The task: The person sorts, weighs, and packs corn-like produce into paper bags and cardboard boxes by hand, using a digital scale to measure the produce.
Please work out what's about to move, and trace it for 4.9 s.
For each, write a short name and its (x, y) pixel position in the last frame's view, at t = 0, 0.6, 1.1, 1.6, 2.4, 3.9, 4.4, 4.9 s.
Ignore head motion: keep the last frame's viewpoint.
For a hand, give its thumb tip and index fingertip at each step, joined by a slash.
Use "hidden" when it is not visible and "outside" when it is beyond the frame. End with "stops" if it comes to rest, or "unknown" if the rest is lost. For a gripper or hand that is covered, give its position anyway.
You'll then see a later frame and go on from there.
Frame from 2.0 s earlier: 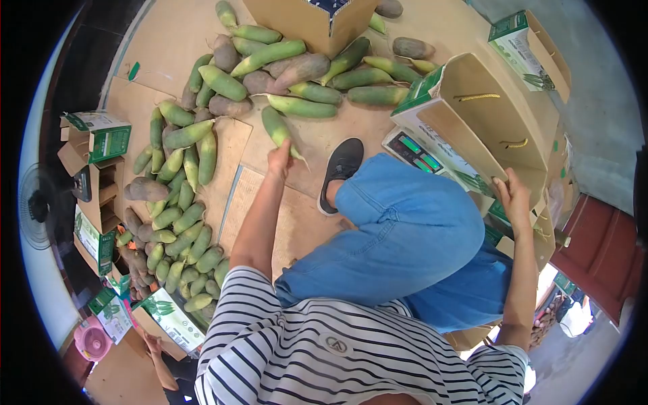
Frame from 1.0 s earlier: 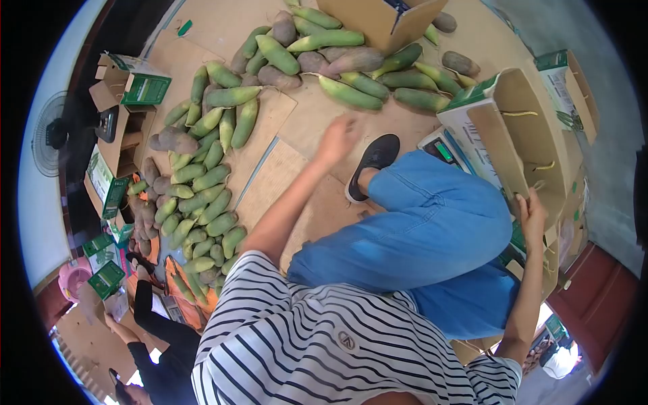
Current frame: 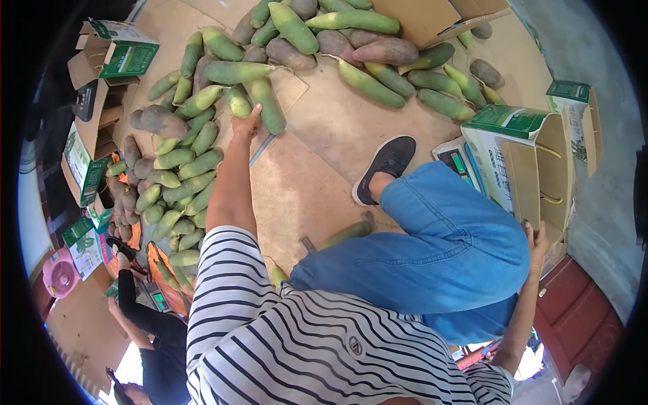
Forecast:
long green radish: (267, 104) (324, 120) (370, 148) stops
large brown radish: (162, 123) (162, 123) (162, 123) (165, 109) (330, 117) stops
green radish: (200, 101) (200, 101) (200, 101) (200, 101) (207, 101) (327, 180) (298, 164) (298, 164)
green radish: hidden hidden hidden hidden hidden (291, 137) (291, 137) (308, 154)
slender green radish: hidden hidden hidden hidden hidden (197, 150) (214, 138) (300, 101)
left hand: (255, 106)/(251, 117) (341, 152)/(329, 144) (197, 121)/(185, 127) (183, 118)/(164, 125) (201, 106)/(201, 87) (324, 150)/(319, 129) (216, 150)/(206, 134) (312, 169)/(309, 146)

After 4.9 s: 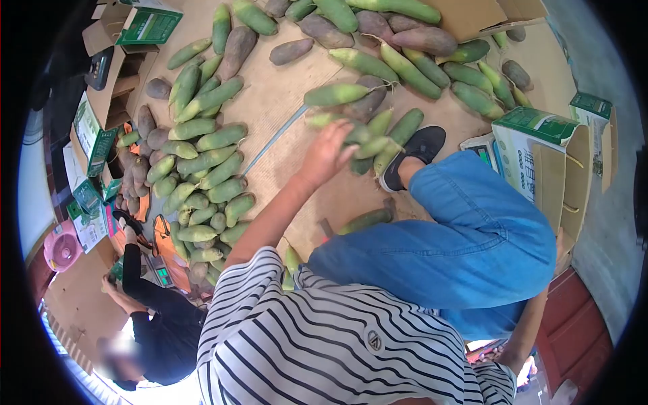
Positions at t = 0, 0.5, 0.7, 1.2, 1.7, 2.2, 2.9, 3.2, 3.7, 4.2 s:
green radish: (371, 148) (371, 148) (371, 148) (371, 148) (371, 148) (396, 133) (412, 124) (416, 122) (447, 135) (594, 250)
green radish: (349, 132) (337, 177) (337, 177) (337, 177) (340, 193) (595, 194) (553, 191) (553, 191) (553, 191) hidden
green radish: (222, 137) (236, 133) (252, 139) (378, 132) (378, 132) (378, 132) (378, 132) (378, 132) (378, 132) hidden
left hand: (348, 148)/(348, 124) (235, 132)/(235, 124) (259, 137)/(261, 131) (335, 171)/(324, 145) (335, 211)/(323, 189) (583, 220)/(599, 189) (565, 187)/(573, 177) (391, 140)/(385, 121) (422, 131)/(413, 143) (588, 226)/(594, 207)

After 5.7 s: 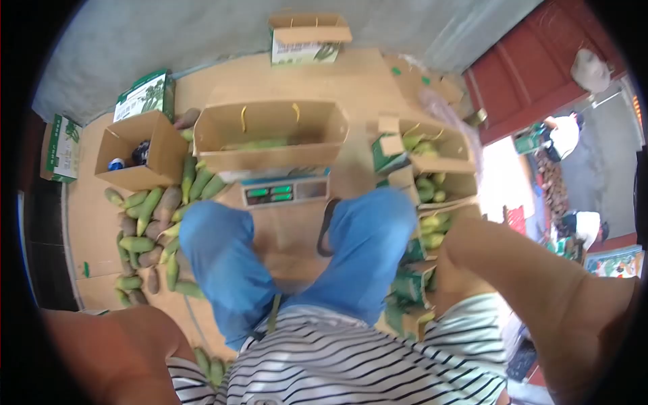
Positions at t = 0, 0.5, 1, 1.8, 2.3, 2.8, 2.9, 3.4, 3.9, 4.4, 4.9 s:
green radish: (211, 262) (211, 262) (211, 262) (211, 262) (211, 262) (211, 262) (211, 262) (211, 262) (211, 256) (193, 226) (279, 138)
right hand: (604, 313)/(618, 311) (596, 314)/(607, 308) (503, 346)/(508, 342) (366, 281)/(348, 267) (345, 264)/(322, 247) (320, 249)/(294, 230) (322, 246)/(296, 227) (308, 126)/(293, 121) (292, 154)/(285, 138) (295, 156)/(297, 152) (296, 157)/(295, 152)

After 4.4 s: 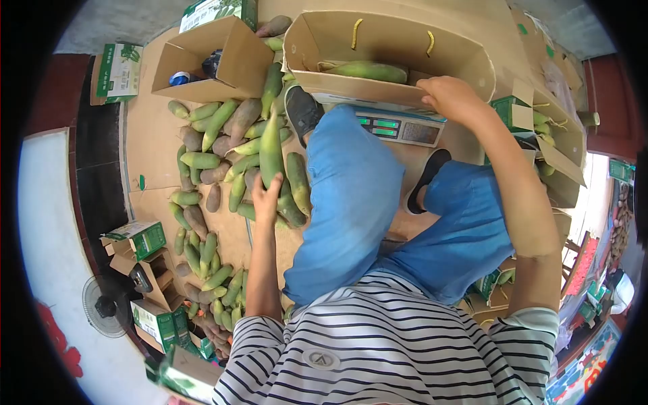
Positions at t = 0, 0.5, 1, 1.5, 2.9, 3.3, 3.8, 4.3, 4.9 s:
long green radish: (298, 180) (298, 180) (298, 180) (298, 180) hidden hidden hidden (315, 38) (455, 67)
green radish: hidden hidden (287, 201) (284, 197) (369, 57) stops
green radish: (270, 152) (409, 69) hidden hidden hidden hidden hidden hidden hidden
left hand: (279, 177)/(272, 170) (340, 77)/(322, 40) (275, 217)/(264, 217) (301, 211)/(293, 216) (301, 178)/(293, 172) (314, 192)/(312, 193) (301, 192)/(304, 192) (330, 94)/(307, 45) (260, 169)/(256, 163)

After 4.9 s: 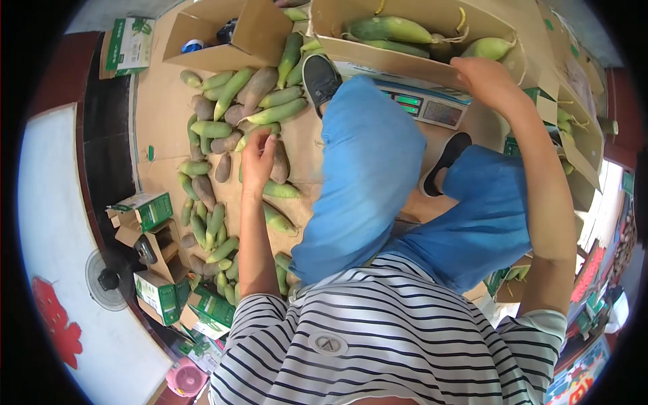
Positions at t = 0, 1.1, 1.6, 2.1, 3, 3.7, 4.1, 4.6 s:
green radish: (280, 189) (268, 189) (272, 166) (377, 9) (406, 66) stops
green and white cardboard box: hidden hidden hidden (618, 225) (603, 171) (555, 6) outside outside
left hand: (274, 137)/(270, 131) (289, 184)/(293, 189) (273, 169)/(285, 177) (349, 50)/(329, 28) (470, 129)/(474, 107) (460, 139)/(468, 109) (454, 136)/(466, 104) (462, 134)/(468, 111)
right hand: (465, 74)/(463, 71) (461, 73)/(461, 68) (469, 72)/(473, 68) (469, 78)/(470, 75) (617, 191)/(615, 188) (571, 48)/(574, 42) (537, 33)/(539, 30) outside

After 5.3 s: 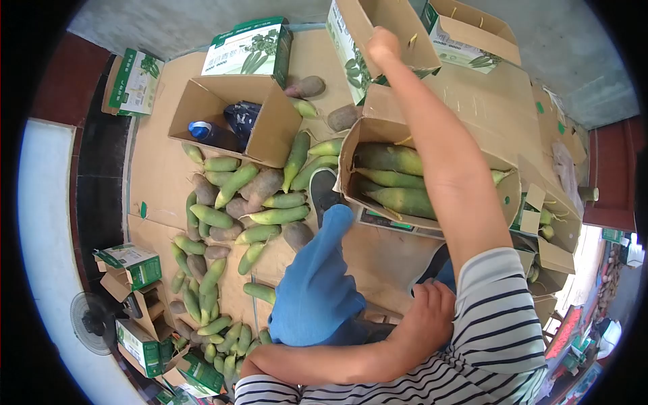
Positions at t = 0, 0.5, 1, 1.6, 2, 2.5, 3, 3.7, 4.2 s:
green and white cardboard box: (380, 43) (361, 48) (335, 54) (348, 62) stops
green and white cardboard box: hidden hidden (560, 279) (565, 267) (562, 263) (568, 262) (523, 67) (412, 57) (405, 61)
small brown radish: (343, 117) (343, 117) (343, 117) (343, 117) (343, 117) (352, 113) (351, 117) (274, 212) hidden
left hand: (435, 314)/(436, 292) (434, 320)/(431, 297) (434, 317)/(435, 299) (431, 315)/(436, 283) (314, 146)/(307, 137) (340, 127)/(334, 105) (350, 133)/(338, 117) (281, 233)/(262, 214) (291, 222)/(275, 206)
right hand: (373, 41)/(374, 36) (374, 58)/(373, 54) (338, 91)/(332, 82) (582, 280)/(598, 276) (581, 295)/(576, 288) (598, 289)/(594, 286) (590, 123)/(593, 115) (417, 49)/(420, 40) (491, 202)/(489, 179)

